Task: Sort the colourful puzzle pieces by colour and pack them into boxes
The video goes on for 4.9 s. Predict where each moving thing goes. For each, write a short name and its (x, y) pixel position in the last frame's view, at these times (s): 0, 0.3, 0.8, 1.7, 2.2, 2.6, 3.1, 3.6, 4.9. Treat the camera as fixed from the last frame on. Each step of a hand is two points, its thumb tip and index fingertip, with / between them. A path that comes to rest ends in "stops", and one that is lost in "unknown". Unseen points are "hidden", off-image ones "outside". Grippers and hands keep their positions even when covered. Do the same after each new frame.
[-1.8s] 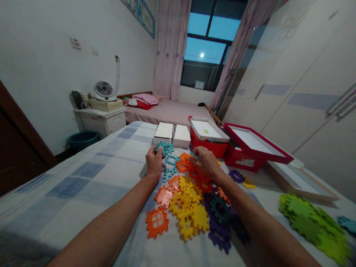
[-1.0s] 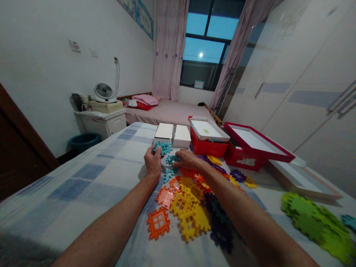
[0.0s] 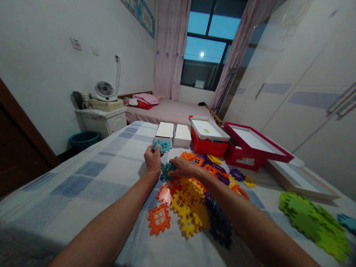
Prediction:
bunch of teal puzzle pieces: (167, 171) (166, 172) (177, 159) (182, 164) (180, 165) (180, 158) (177, 164) (186, 150) hidden
left hand: (160, 144)/(159, 144) (161, 145)/(159, 144) (160, 144)/(160, 144) (163, 145)/(162, 145) (163, 145)/(163, 145) (164, 145)/(163, 145) (163, 145)/(163, 145) (164, 146)/(163, 146) (183, 169)/(183, 164)
right hand: (169, 175)/(170, 170) (169, 176)/(168, 166) (179, 165)/(175, 157) (184, 165)/(184, 164) (181, 170)/(183, 169) (180, 162)/(180, 161) (178, 169)/(178, 164) (185, 155)/(185, 149) unknown

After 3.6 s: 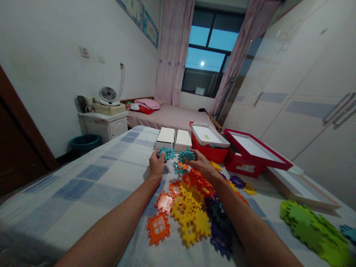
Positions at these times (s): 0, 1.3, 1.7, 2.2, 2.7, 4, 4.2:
bunch of teal puzzle pieces: (186, 156) hidden outside outside outside hidden hidden
teal puzzle piece with cut-out: (220, 216) (220, 216) (220, 216) (220, 216) (223, 209) outside outside
teal puzzle piece: (179, 168) (182, 172) (184, 161) (197, 171) (230, 196) outside outside
left hand: (165, 152)/(164, 151) (183, 175)/(183, 170) (185, 165)/(182, 160) (194, 172)/(192, 164) (186, 160)/(187, 162) (182, 160)/(181, 163) (182, 160)/(181, 163)

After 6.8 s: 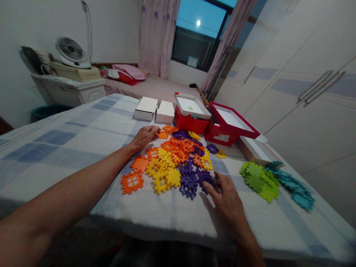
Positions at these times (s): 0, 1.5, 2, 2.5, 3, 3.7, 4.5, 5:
bunch of purple puzzle pieces: (206, 181) (194, 188) (195, 177) (190, 175) (280, 195) (307, 213) stops
bunch of purple puzzle pieces: (212, 148) (212, 148) (212, 148) (212, 148) (212, 148) (212, 148) (212, 144) (204, 144)
left hand: (159, 127)/(161, 133) (160, 128)/(162, 135) (160, 129)/(162, 135) (160, 130)/(161, 135) (161, 132)/(161, 135) (160, 131)/(160, 135) (167, 133)/(168, 136) (179, 155)/(184, 149)
right hand: (207, 181)/(213, 173) (195, 190)/(199, 176) (196, 182)/(195, 167) (192, 182)/(187, 165) (278, 196)/(282, 184) (266, 178)/(262, 170) (213, 145)/(213, 138) (201, 146)/(197, 141)

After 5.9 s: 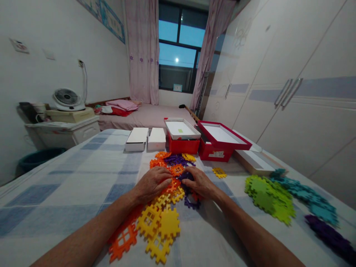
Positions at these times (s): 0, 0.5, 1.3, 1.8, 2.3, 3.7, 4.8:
bunch of purple puzzle pieces: (187, 178) (196, 179) (195, 198) (195, 199) (192, 185) (318, 234) (302, 230)
left hand: (172, 180)/(175, 180) (170, 177)/(173, 176) (169, 176)/(172, 178) (169, 176)/(172, 178) (169, 176)/(172, 179) (167, 177)/(169, 176) (157, 162)/(161, 164)
right hand: (184, 180)/(183, 175) (198, 181)/(192, 168) (198, 201)/(194, 190) (198, 201)/(197, 191) (192, 187)/(189, 168) (315, 231)/(309, 216) (169, 164)/(170, 156)

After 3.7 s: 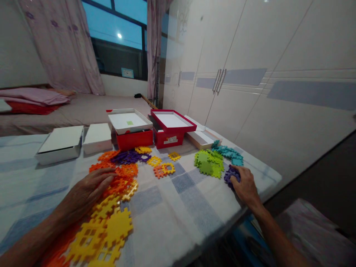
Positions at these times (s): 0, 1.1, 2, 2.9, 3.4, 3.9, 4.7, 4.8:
bunch of purple puzzle pieces: (233, 176) (219, 180) stops
bunch of purple puzzle pieces: (129, 157) (120, 157) (133, 164) (132, 165) (122, 164) (120, 167) (124, 167) (124, 168)
left hand: (111, 179)/(117, 177) (92, 166)/(102, 167) (96, 168)/(104, 168) (96, 168)/(105, 168) (101, 172)/(108, 172) (105, 177)/(113, 174) (107, 180)/(115, 173) (107, 180)/(116, 173)
right hand: (231, 174)/(229, 166) (117, 163)/(118, 154) (141, 163)/(145, 151) (141, 161)/(143, 162) (126, 156)/(126, 158) (115, 167)/(117, 159) (119, 170)/(123, 165) (121, 168)/(124, 162)

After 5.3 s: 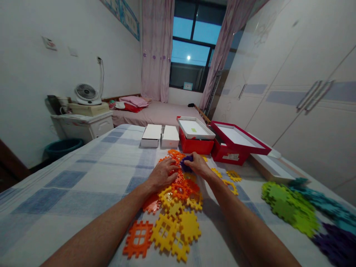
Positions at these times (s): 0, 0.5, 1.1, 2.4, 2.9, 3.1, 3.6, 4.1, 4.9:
bunch of purple puzzle pieces: (187, 162) (212, 173) (325, 223) (340, 249) stops
yellow frame puzzle piece: (231, 188) (231, 188) (231, 188) (231, 188) (225, 187) (220, 192) (206, 166) (205, 166) (203, 165)
orange lattice puzzle piece: hidden (220, 187) (220, 187) (220, 187) (220, 187) (210, 192) stops
left hand: (177, 173)/(181, 172) (177, 173)/(180, 172) (175, 174)/(175, 169) (177, 172)/(178, 170) (177, 172)/(178, 171) (177, 172)/(178, 171) (168, 160)/(171, 159) (166, 162)/(168, 160) (165, 162)/(167, 160)
right hand: (185, 161)/(187, 159) (210, 172)/(209, 165) (326, 217)/(326, 203) outside/(350, 204) (222, 192)/(218, 181) (218, 197)/(213, 184) (202, 170)/(199, 163) (198, 164)/(196, 167) (202, 166)/(201, 164)

